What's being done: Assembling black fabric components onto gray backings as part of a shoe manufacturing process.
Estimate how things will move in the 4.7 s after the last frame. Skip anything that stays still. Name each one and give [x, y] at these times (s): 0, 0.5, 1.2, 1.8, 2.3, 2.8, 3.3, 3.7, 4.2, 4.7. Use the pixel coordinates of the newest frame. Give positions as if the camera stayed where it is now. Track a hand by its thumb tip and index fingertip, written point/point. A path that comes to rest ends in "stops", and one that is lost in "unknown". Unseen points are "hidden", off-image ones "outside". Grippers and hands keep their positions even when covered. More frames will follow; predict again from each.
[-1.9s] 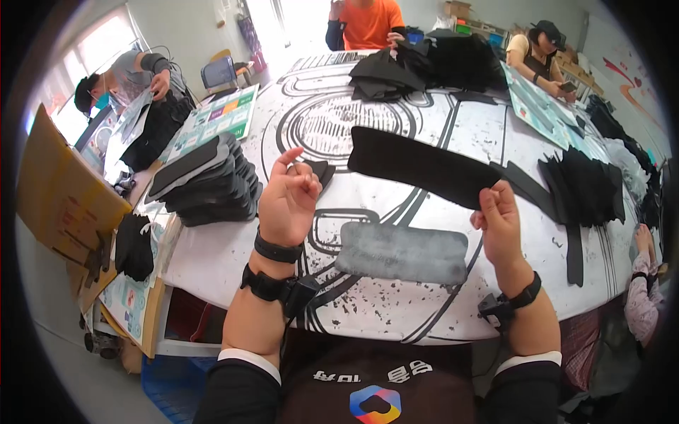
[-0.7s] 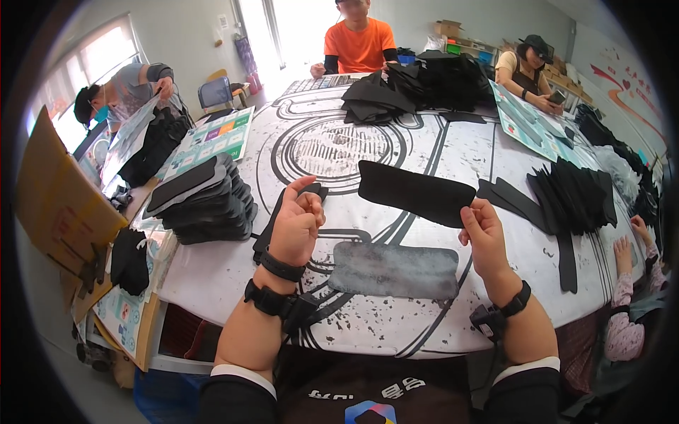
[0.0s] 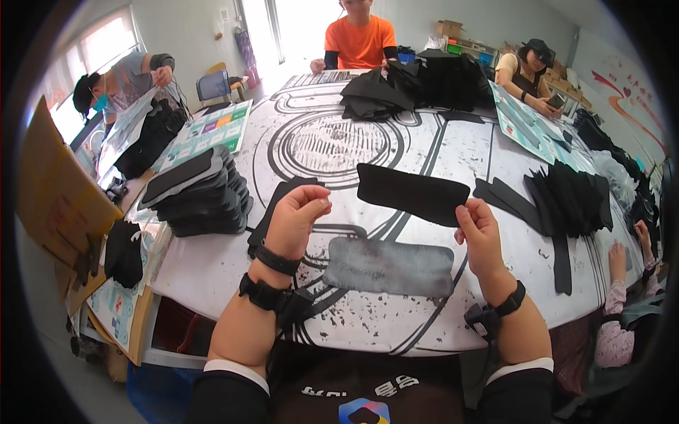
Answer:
black fabric strip: [413, 194] [413, 191] [414, 192] [411, 195] [417, 191] [404, 201] [400, 202] [399, 191] [391, 189] [391, 260]
left hand: [323, 202]/[326, 194] [318, 193]/[321, 177] [253, 386]/[161, 251] [347, 326]/[363, 239] [328, 183]/[328, 175] [350, 214]/[354, 205] [351, 206]/[351, 208] [345, 205]/[346, 202] [324, 204]/[324, 213] [331, 267]/[328, 284]
right hand: [460, 207]/[459, 209] [460, 204]/[458, 206] [462, 205]/[459, 205] [456, 207]/[454, 205] [468, 206]/[467, 206] [456, 211]/[454, 212] [460, 210]/[457, 209] [458, 210]/[456, 200] [462, 215]/[459, 214] [455, 276]/[455, 281]

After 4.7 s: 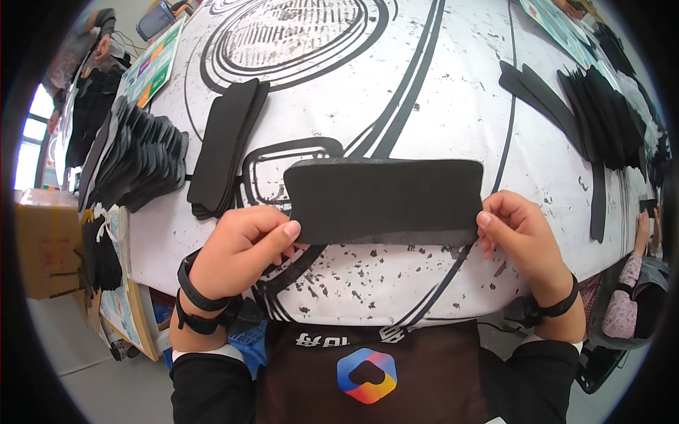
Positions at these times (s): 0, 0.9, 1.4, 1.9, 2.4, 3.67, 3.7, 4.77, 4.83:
black fabric strip: [385, 197] [388, 209] [390, 207] [387, 206] [388, 203] [387, 197] [388, 198] [382, 289] [382, 289]
gray backing piece: [385, 204] [385, 204] [385, 204] [385, 204] [385, 204] [387, 196] [388, 196] [382, 287] [382, 287]
left hand: [294, 224]/[296, 244] [299, 229]/[295, 244] [310, 229]/[301, 245] [308, 228]/[301, 241] [314, 225]/[300, 241] [360, 252]/[361, 178] [358, 257]/[360, 181] [202, 302]/[144, 274] [161, 310]/[99, 301]
right hand: [482, 217]/[481, 221] [476, 231]/[480, 238] [481, 236]/[488, 237] [479, 234]/[485, 237] [475, 227]/[484, 233] [420, 239]/[415, 177] [424, 242]/[420, 181] [534, 302]/[608, 275] [578, 321]/[640, 306]

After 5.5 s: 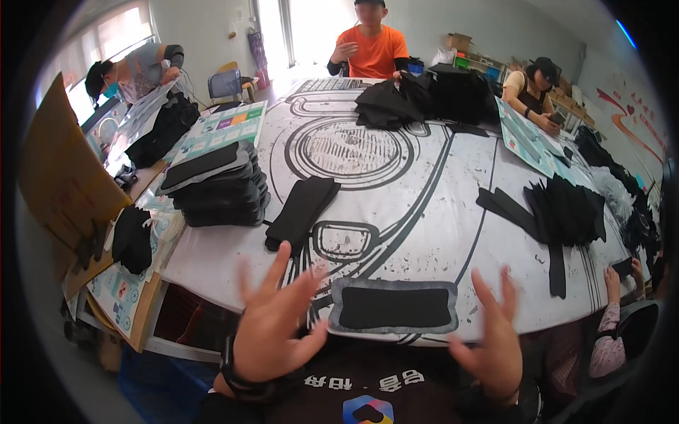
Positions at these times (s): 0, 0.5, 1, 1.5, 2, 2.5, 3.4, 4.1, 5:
black fabric strip: [395, 307] [395, 307] [390, 311] [393, 340] hidden hidden hidden hidden hidden
gray backing piece: [395, 306] [395, 306] [391, 309] [393, 339] [391, 312] [394, 311] [386, 311] [390, 314] [394, 312]
left hand: [317, 329]/[317, 266] [409, 371]/[416, 362] [347, 350]/[363, 313] [327, 348]/[348, 338] [338, 307]/[329, 274] [360, 322]/[367, 303] [338, 317]/[309, 270] [289, 262]/[323, 236] [341, 348]/[351, 304]
right hand: [454, 343]/[477, 281] outside [418, 349]/[421, 311] [452, 355]/[438, 340] [442, 319]/[463, 281] [367, 333]/[378, 293] [384, 329]/[400, 289] [400, 324]/[400, 290] [433, 347]/[441, 312]

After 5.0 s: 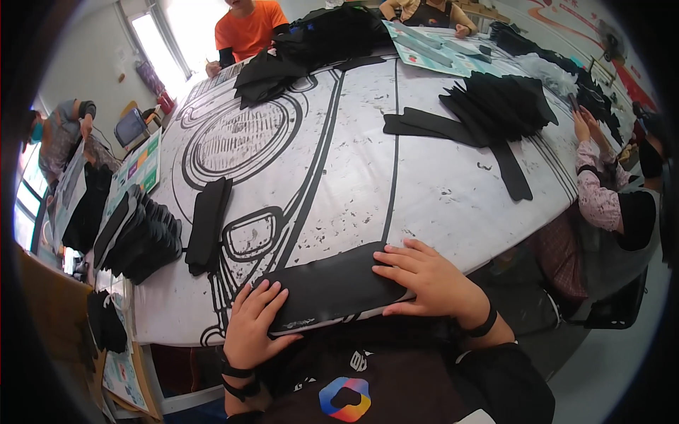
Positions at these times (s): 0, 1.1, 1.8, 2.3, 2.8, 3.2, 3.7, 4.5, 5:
black fabric strip: hidden hidden hidden [363, 296] [350, 283] [376, 220] [406, 155] [354, 298] [359, 245]
gray backing piece: [327, 286] [327, 287] [333, 294] [361, 291] [349, 279] [374, 218] [406, 154] [353, 295] [356, 240]
left hand: [299, 339]/[284, 293] [301, 329]/[277, 284] [293, 319]/[287, 316] [319, 337]/[252, 290] [304, 324]/[297, 300] [285, 307]/[266, 278] [224, 313]/[197, 283] [295, 358]/[252, 275] [308, 297]/[289, 266]
right hand: [387, 308]/[379, 268] [394, 286]/[386, 255] [392, 308]/[374, 270] [421, 281]/[417, 259] [419, 260]/[410, 246] [438, 223]/[435, 206] [462, 204]/[468, 180] [428, 267]/[421, 236] [429, 234]/[429, 208]

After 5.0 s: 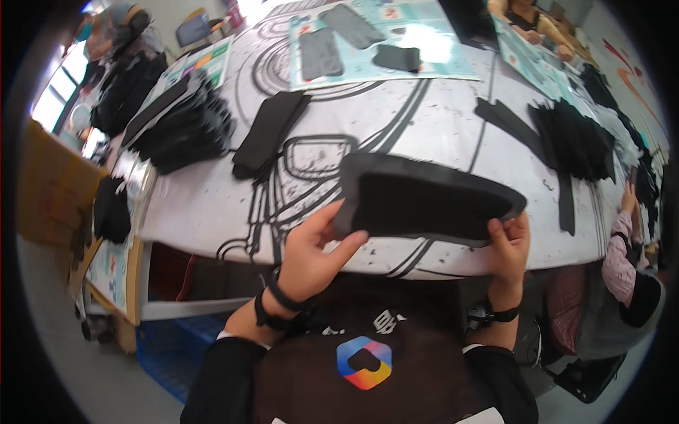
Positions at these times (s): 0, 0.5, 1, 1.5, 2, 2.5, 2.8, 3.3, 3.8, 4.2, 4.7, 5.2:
black fabric strip: [430, 206] [427, 205] [418, 207] [420, 200] [421, 202] [416, 198] [380, 200] [394, 180] [362, 210] [518, 276] [592, 302] [567, 293]
gray backing piece: [429, 199] [428, 198] [418, 202] [418, 196] [420, 196] [414, 193] [372, 196] [393, 172] [381, 154] [384, 157] [369, 151] [469, 99]
left hand: [362, 240]/[352, 201] [356, 232]/[343, 193] [347, 231]/[332, 192] [335, 221]/[325, 187] [332, 220]/[332, 188] [328, 218]/[329, 187] [300, 200]/[315, 162] [328, 149]/[358, 137] [354, 132]/[361, 141] [309, 112]/[315, 118] [346, 95]/[351, 102] [453, 65]/[458, 61]
right hand: [491, 222]/[498, 198] [490, 222]/[498, 195] [481, 224]/[489, 196] [480, 229]/[500, 189] [484, 225]/[506, 189] [476, 226]/[506, 183] [448, 234]/[471, 170] [392, 174]/[407, 108] [406, 244]/[407, 242] [590, 350]/[579, 352] [630, 320]/[635, 307] [633, 307]/[626, 302]

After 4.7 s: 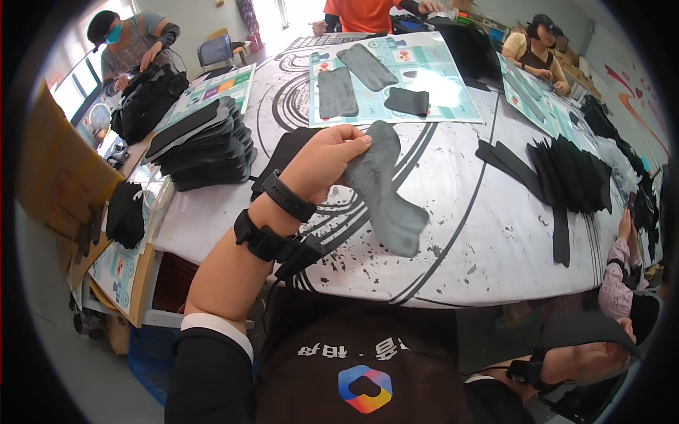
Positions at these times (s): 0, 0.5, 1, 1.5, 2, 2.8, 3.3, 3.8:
black fabric strip: [584, 329] [559, 321] [547, 308] [536, 329] [449, 326] [423, 311] [389, 260] [390, 240]
gray backing piece: [382, 191] [473, 147] [405, 231] [398, 246] [392, 246] [414, 238] stops
left hand: [367, 140]/[370, 146] [459, 120]/[464, 115] [350, 203]/[355, 172] [348, 235]/[349, 221] [344, 249]/[336, 213] [382, 338]/[396, 306] [305, 253]/[304, 242] [295, 241]/[300, 232]
right hand: [623, 341]/[627, 329] [625, 328]/[617, 325] [613, 309]/[609, 304] [611, 305]/[619, 287] [388, 405]/[356, 417] [413, 327]/[415, 295] [446, 292]/[450, 274] [447, 279]/[441, 270]

